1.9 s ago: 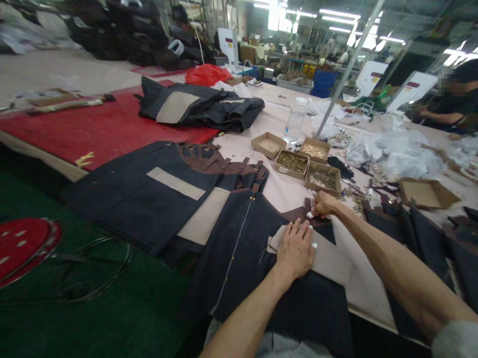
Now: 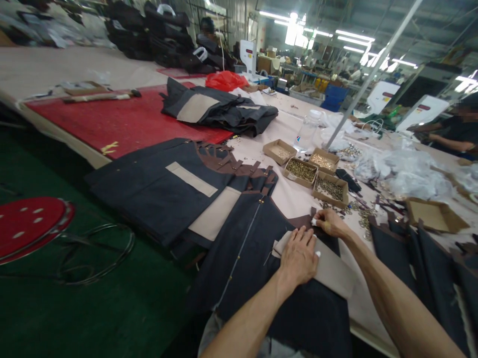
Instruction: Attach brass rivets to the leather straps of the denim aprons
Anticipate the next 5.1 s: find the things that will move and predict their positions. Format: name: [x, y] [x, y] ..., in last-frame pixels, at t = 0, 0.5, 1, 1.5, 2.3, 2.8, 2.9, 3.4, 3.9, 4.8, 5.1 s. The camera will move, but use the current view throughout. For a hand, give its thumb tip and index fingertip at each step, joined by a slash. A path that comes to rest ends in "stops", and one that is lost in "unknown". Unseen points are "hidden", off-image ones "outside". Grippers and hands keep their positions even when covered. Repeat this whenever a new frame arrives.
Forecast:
dark denim apron with brown leather trim: [276, 276] [276, 276] [274, 276] [273, 290] [259, 272] [257, 265] stops
left hand: [319, 254]/[318, 237] [320, 253]/[319, 236] [316, 284]/[313, 271] [322, 309]/[323, 278] [212, 228]/[219, 208] [312, 250]/[318, 234] [313, 251]/[315, 234] [313, 252]/[313, 235] [311, 253]/[311, 234] [310, 249]/[312, 232] [309, 249]/[311, 233]
right hand: [317, 222]/[317, 224] [311, 216]/[317, 219] [330, 237]/[335, 234] [351, 278]/[344, 245] [324, 251]/[323, 241] [333, 217]/[331, 218] [333, 217]/[331, 217] [335, 220]/[333, 221] [307, 223]/[305, 225] [300, 222]/[308, 219] [337, 217]/[336, 216]

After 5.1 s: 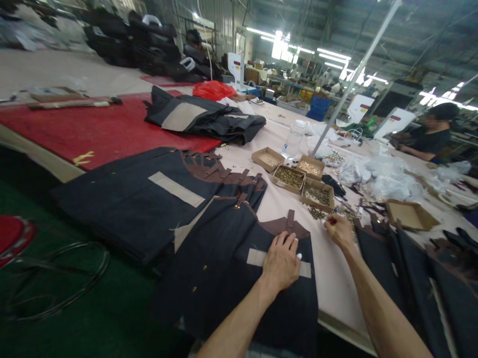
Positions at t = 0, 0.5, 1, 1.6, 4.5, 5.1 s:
dark denim apron with brown leather trim: hidden hidden hidden hidden outside [270, 296]
left hand: [299, 258]/[300, 241] [301, 261]/[301, 244] [300, 262]/[300, 249] [300, 264]/[300, 249] outside/[399, 341] [224, 248]/[226, 233]
right hand: [325, 223]/[324, 223] [320, 226]/[318, 226] [295, 229]/[291, 231] [291, 231]/[293, 229] [407, 337]/[397, 316] [327, 273]/[324, 254]

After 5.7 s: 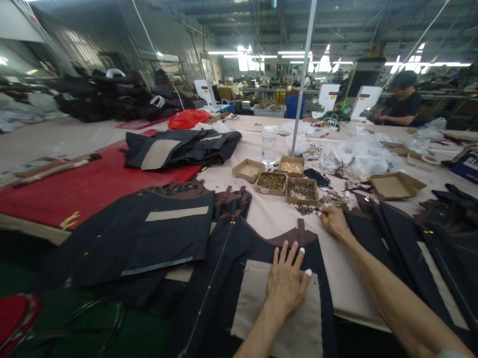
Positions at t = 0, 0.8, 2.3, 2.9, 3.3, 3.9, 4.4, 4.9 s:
dark denim apron with brown leather trim: [252, 293] [252, 293] [252, 293] [252, 293] [252, 293] [252, 293] [252, 293] [253, 321]
left hand: [309, 274]/[306, 250] [310, 276]/[306, 254] [307, 277]/[302, 254] [308, 278]/[303, 255] [309, 277]/[303, 255] [307, 276]/[303, 254] [307, 282]/[301, 259] [327, 318]/[311, 290]
right hand: [324, 215]/[321, 213] [309, 237]/[308, 238] [320, 217]/[320, 218] [314, 224]/[317, 227] [305, 239]/[305, 239] [302, 239]/[306, 240] [303, 240]/[308, 235] [306, 276]/[310, 260]

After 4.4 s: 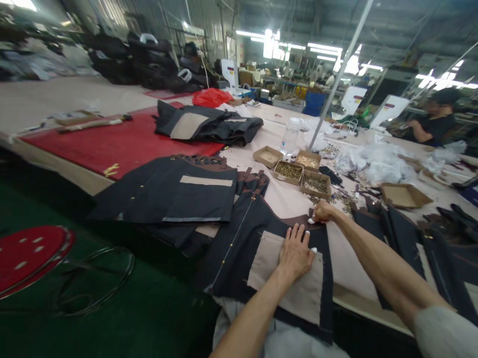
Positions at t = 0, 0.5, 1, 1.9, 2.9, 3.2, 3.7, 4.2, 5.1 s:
dark denim apron with brown leather trim: [267, 261] [266, 275] [282, 271] [264, 256] stops
left hand: [316, 254]/[313, 236] [333, 279]/[321, 258] [319, 277]/[315, 216] [293, 237]/[296, 233] [316, 244]/[316, 230] [316, 245]/[316, 231] [315, 244]/[316, 230] [314, 248]/[314, 235] [314, 248]/[314, 234]
right hand: [313, 224]/[318, 221] [322, 243]/[325, 233] unknown

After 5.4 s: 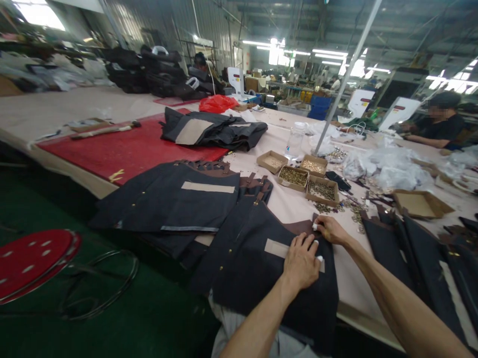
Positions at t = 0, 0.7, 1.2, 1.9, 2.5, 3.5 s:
left hand: [321, 259]/[321, 243] [320, 257]/[320, 241] [320, 257]/[319, 242] [317, 255]/[315, 241] [317, 257]/[316, 243] [322, 273]/[323, 254]
right hand: [319, 226]/[317, 229] [317, 226]/[317, 228] [314, 225]/[321, 227] [319, 223]/[323, 225] [326, 233]/[328, 226] [344, 248]/[341, 228]

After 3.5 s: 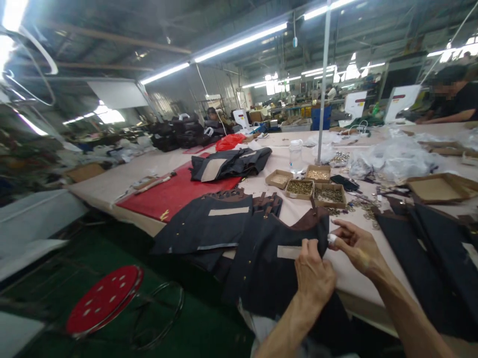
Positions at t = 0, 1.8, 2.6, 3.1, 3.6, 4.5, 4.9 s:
dark denim apron with brown leather trim: [280, 271] hidden [205, 221] stops
dark denim apron with brown leather trim: hidden hidden [347, 280] [303, 275] [293, 274] stops

